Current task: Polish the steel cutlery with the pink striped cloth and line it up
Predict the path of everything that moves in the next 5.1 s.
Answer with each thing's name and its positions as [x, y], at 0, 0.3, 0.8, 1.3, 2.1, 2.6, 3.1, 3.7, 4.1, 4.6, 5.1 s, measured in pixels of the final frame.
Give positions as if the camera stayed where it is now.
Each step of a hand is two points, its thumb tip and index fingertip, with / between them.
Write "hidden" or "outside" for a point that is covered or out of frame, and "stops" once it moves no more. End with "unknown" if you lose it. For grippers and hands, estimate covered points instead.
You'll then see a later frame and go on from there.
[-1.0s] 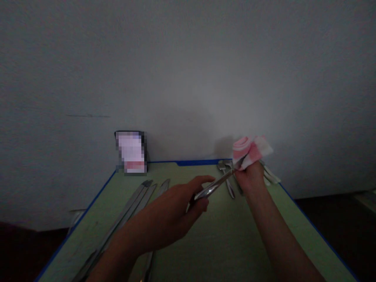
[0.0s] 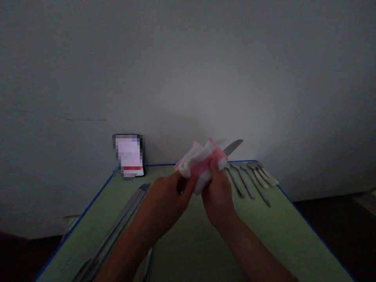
pink and white striped cloth: [201, 162] [203, 163] [206, 161] [220, 156] [206, 165] [238, 159] [235, 160] [253, 156] [255, 158] [259, 160] [243, 162]
steel table knife: [210, 164] [213, 163] [213, 165] [214, 182] [202, 179] [214, 178] [213, 179] [225, 174] [206, 174] [221, 178] [215, 180]
left hand: [197, 179]/[193, 190] [194, 179]/[192, 189] [195, 184]/[186, 206] [209, 195]/[196, 218] [200, 191]/[196, 201] [199, 192]/[194, 206] [197, 193]/[188, 214] [204, 193]/[189, 220] [204, 189]/[190, 213] [205, 198]/[194, 208] [205, 195]/[192, 204]
right hand: [216, 159]/[204, 157] [218, 156]/[209, 149] [221, 155]/[211, 148] [231, 153]/[224, 150] [211, 163]/[208, 166] [243, 146]/[241, 157] [235, 151]/[234, 157] [251, 144]/[248, 151] unknown

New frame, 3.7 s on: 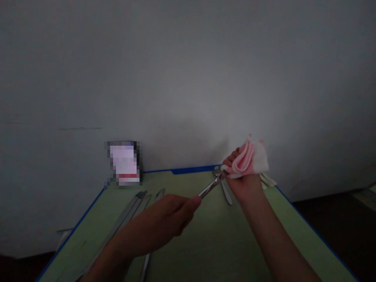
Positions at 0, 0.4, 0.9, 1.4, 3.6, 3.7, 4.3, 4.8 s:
pink and white striped cloth: [247, 158] [250, 160] [253, 162] [237, 165] hidden [218, 166] [209, 163] [221, 158]
steel table knife: [220, 178] [202, 178] [216, 182] [210, 184] [204, 187] [208, 186] [204, 185] [210, 185]
left hand: [199, 198]/[184, 227] [199, 194]/[186, 220] [200, 204]/[189, 214] [199, 200]/[188, 210] [199, 205]/[196, 208] [199, 209]/[193, 216] [199, 201]/[190, 214] [195, 209]/[197, 228]

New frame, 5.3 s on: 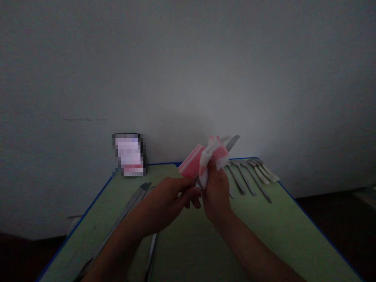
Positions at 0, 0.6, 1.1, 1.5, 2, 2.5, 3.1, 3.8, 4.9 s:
pink and white striped cloth: [204, 159] [199, 161] [201, 161] [219, 156] [212, 157] [206, 157] [221, 148] [218, 154] [207, 160]
steel table knife: [210, 165] [206, 166] [203, 173] [211, 181] [206, 178] [201, 173] [211, 171] [210, 173] [203, 175]
left hand: [199, 190]/[200, 204] [203, 186]/[196, 205] [206, 188]/[195, 204] [201, 207]/[186, 227] [199, 192]/[198, 204] [197, 184]/[195, 195] [197, 190]/[198, 203] [197, 190]/[193, 207] [200, 186]/[194, 203]
right hand: [213, 161]/[202, 173] [209, 164]/[195, 174] [212, 160]/[204, 174] [228, 151]/[221, 166] [223, 153]/[216, 169] [213, 153]/[209, 156] [230, 147]/[226, 141] [230, 146]/[224, 140] [214, 160]/[209, 162]

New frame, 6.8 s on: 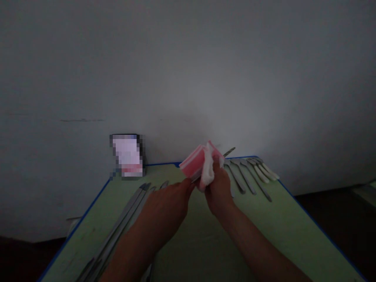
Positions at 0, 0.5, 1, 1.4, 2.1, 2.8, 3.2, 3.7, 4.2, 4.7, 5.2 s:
pink and white striped cloth: [202, 163] [210, 167] [222, 161] [229, 157] [205, 165] [211, 160] [227, 154] [219, 160] [198, 198] [232, 207] [224, 199]
steel table knife: [200, 175] [204, 181] [204, 183] [213, 180] [202, 176] [206, 174] [211, 177] [214, 170] [187, 175] [207, 184] [198, 177]
left hand: [192, 189]/[193, 191] [203, 189]/[203, 196] [204, 194]/[198, 202] [202, 200]/[196, 207] [200, 185]/[194, 207] [201, 185]/[195, 207] [195, 208]/[195, 219] [191, 196]/[185, 206] [175, 163]/[173, 163] [166, 177]/[163, 180] [158, 164]/[158, 167]
right hand: [215, 158]/[204, 167] [220, 156]/[210, 149] unknown

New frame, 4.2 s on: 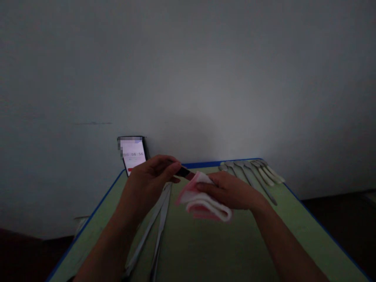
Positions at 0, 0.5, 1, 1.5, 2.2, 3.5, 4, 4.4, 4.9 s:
pink and white striped cloth: [201, 199] [235, 210] [227, 201] [220, 211] [226, 206] [228, 205] [225, 210] [216, 219] [234, 209]
steel table knife: [192, 176] [210, 186] [202, 179] [200, 192] [206, 183] [206, 185] [206, 187] [201, 193] [211, 189]
left hand: [180, 164]/[177, 165] [171, 178]/[168, 181] [164, 166]/[163, 168] [189, 189]/[185, 197] [176, 171]/[175, 177] [174, 177]/[174, 181] [189, 182]/[186, 186] [200, 193]/[195, 199] [173, 184]/[177, 188]
right hand: [199, 188]/[202, 199] [224, 196]/[231, 204] [217, 190]/[222, 200] [210, 199]/[221, 206] [216, 193]/[228, 201] [216, 196]/[224, 205] [215, 195]/[226, 205] [204, 204]/[214, 211] [222, 195]/[230, 206]

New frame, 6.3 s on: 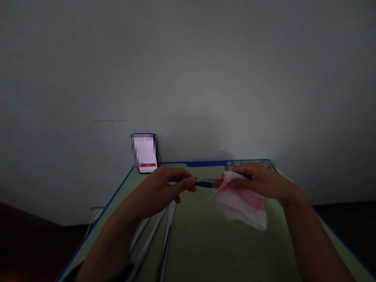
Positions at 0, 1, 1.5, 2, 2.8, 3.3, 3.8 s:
pink and white striped cloth: [240, 201] [247, 201] [231, 203] [243, 197] [238, 201] [226, 206] [234, 206]
steel table knife: [217, 184] [216, 177] [208, 186] [214, 176] [215, 178] [206, 181] [211, 185]
left hand: [195, 181]/[197, 190] [169, 167]/[168, 179] [195, 181]/[192, 194] [172, 164]/[170, 177] [183, 170]/[179, 180] [200, 178]/[193, 183] [194, 182]/[188, 187]
right hand: [231, 186]/[228, 188] [234, 188]/[235, 192] [222, 189]/[230, 196] [233, 184]/[233, 189] [227, 188]/[229, 194] [219, 190]/[223, 194] [224, 189]/[229, 195]

